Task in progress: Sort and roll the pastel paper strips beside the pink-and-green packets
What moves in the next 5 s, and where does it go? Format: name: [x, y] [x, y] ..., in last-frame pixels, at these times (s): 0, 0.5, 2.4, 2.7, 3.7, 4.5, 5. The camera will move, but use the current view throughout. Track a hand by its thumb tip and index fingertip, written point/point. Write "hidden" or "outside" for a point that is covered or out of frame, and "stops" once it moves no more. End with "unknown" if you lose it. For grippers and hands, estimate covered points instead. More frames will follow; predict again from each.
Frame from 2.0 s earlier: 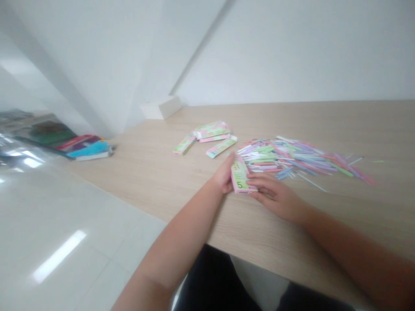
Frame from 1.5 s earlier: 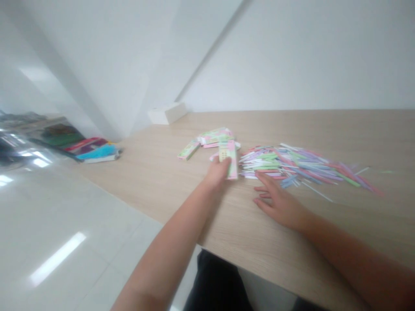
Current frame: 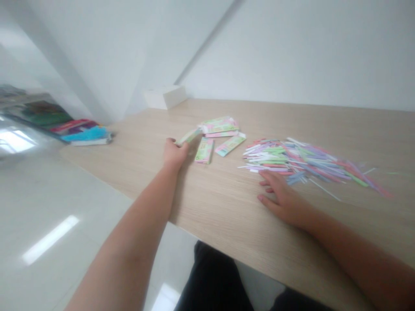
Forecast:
pink-and-green packet: [205, 150] [205, 150] [205, 150] [204, 147] [200, 144] [195, 147] [195, 147]
pink-and-green packet: [189, 137] [212, 142] [187, 140] stops
pink-and-green packet: [231, 144] [231, 144] [231, 144] [231, 144] [231, 144] [234, 142] [241, 152]
left hand: [186, 143]/[176, 141] [210, 155]/[203, 149] [180, 140]/[176, 138] [201, 155]/[196, 147] [201, 152]/[191, 147] [228, 151]/[223, 149] unknown
right hand: [261, 195]/[258, 172] [261, 196]/[258, 172] [261, 195]/[255, 179] [261, 196]/[254, 180] [261, 196]/[253, 179] [260, 196]/[253, 182] [266, 185]/[260, 174]

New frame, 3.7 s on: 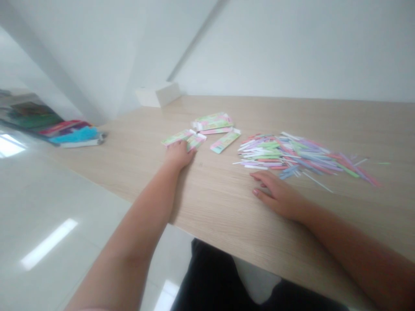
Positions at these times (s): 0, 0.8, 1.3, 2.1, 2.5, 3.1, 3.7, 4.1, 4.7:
pink-and-green packet: [226, 141] [228, 138] [235, 148] [256, 178] [251, 177] [250, 178] [256, 176] [256, 177] [251, 172]
left hand: [196, 150]/[186, 145] [224, 148]/[218, 146] unknown
right hand: [256, 191]/[248, 175] [255, 192]/[248, 178] [261, 181]/[255, 170] [258, 179]/[257, 162] [251, 195]/[260, 161] [251, 196]/[248, 171] [250, 198]/[252, 179] [254, 196]/[252, 181] [260, 191]/[261, 192]

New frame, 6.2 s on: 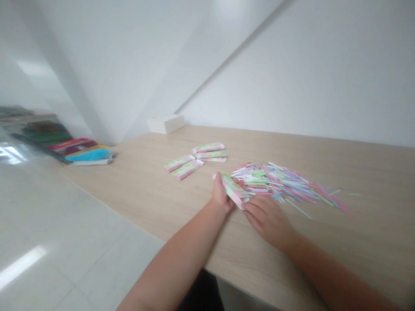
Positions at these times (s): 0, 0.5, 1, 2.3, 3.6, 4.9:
pink-and-green packet: [233, 190] [235, 191] [235, 191] [234, 191] [239, 193] [246, 177]
left hand: [219, 173]/[232, 178] [220, 173]/[234, 177] [220, 172]/[233, 176] [219, 174]/[232, 178] [232, 175]/[251, 179] [258, 190]/[249, 180]
right hand: [248, 214]/[241, 208] [249, 209]/[249, 202] [250, 211]/[247, 205] [251, 211]/[244, 202] [247, 210]/[245, 204] [247, 217]/[237, 211]

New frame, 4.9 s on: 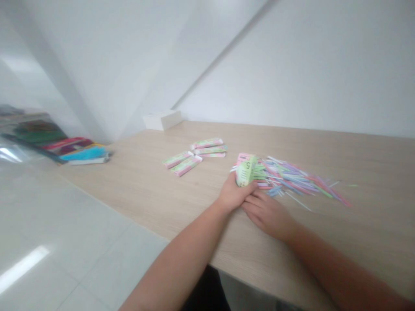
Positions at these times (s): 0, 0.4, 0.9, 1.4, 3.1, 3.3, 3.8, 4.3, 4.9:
pink-and-green packet: [245, 171] [245, 177] [248, 178] [250, 180] hidden [186, 145] [187, 153] stops
left hand: [258, 183]/[248, 174] [245, 171]/[257, 179] [242, 174]/[251, 178] [251, 177]/[264, 184] unknown
right hand: [247, 211]/[237, 206] [247, 206]/[244, 191] [248, 202]/[249, 180] [244, 205]/[245, 180] [250, 200]/[250, 182] [251, 200]/[251, 182] [251, 201]/[250, 182] [250, 203]/[249, 185] [250, 203]/[248, 185]

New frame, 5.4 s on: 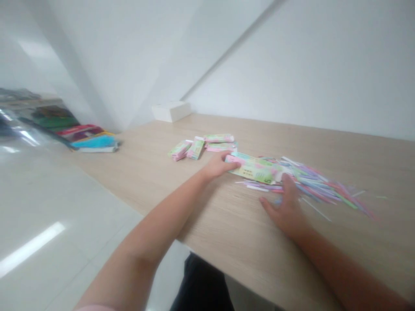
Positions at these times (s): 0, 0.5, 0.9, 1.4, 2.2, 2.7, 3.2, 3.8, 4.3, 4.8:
pink-and-green packet: [252, 168] [271, 185] [279, 183] [263, 183] [266, 194] [269, 197] [262, 187] stops
left hand: [240, 165]/[238, 158] [257, 182]/[260, 175] [268, 184]/[274, 176] [249, 158]/[266, 169] [252, 164]/[271, 176] [255, 165]/[272, 179] [240, 163]/[258, 170] [236, 163]/[254, 171] stops
right hand: [263, 198]/[283, 175] [277, 195]/[285, 173] [264, 199]/[270, 182] [269, 205]/[263, 186] [266, 214]/[263, 200] [266, 212]/[266, 202] [273, 207]/[270, 205] [271, 207]/[264, 202] [269, 208]/[259, 199] [269, 209]/[259, 199]

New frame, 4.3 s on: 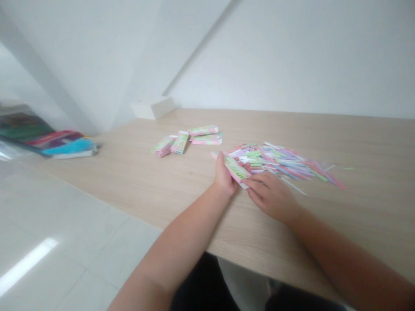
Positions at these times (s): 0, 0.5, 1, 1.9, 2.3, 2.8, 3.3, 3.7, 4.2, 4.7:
left hand: [220, 153]/[236, 158] [220, 153]/[236, 158] [220, 153]/[235, 159] [218, 154]/[234, 158] [219, 153]/[234, 159] [223, 153]/[237, 159] [231, 153]/[247, 159] [224, 152]/[243, 157] stops
right hand: [251, 190]/[240, 183] [250, 191]/[240, 183] [249, 190]/[241, 183] [251, 185]/[247, 181] [253, 185]/[244, 180] [251, 185]/[246, 183] [248, 185]/[248, 180] [253, 184]/[253, 178] [254, 184]/[250, 183] [253, 183]/[251, 183]

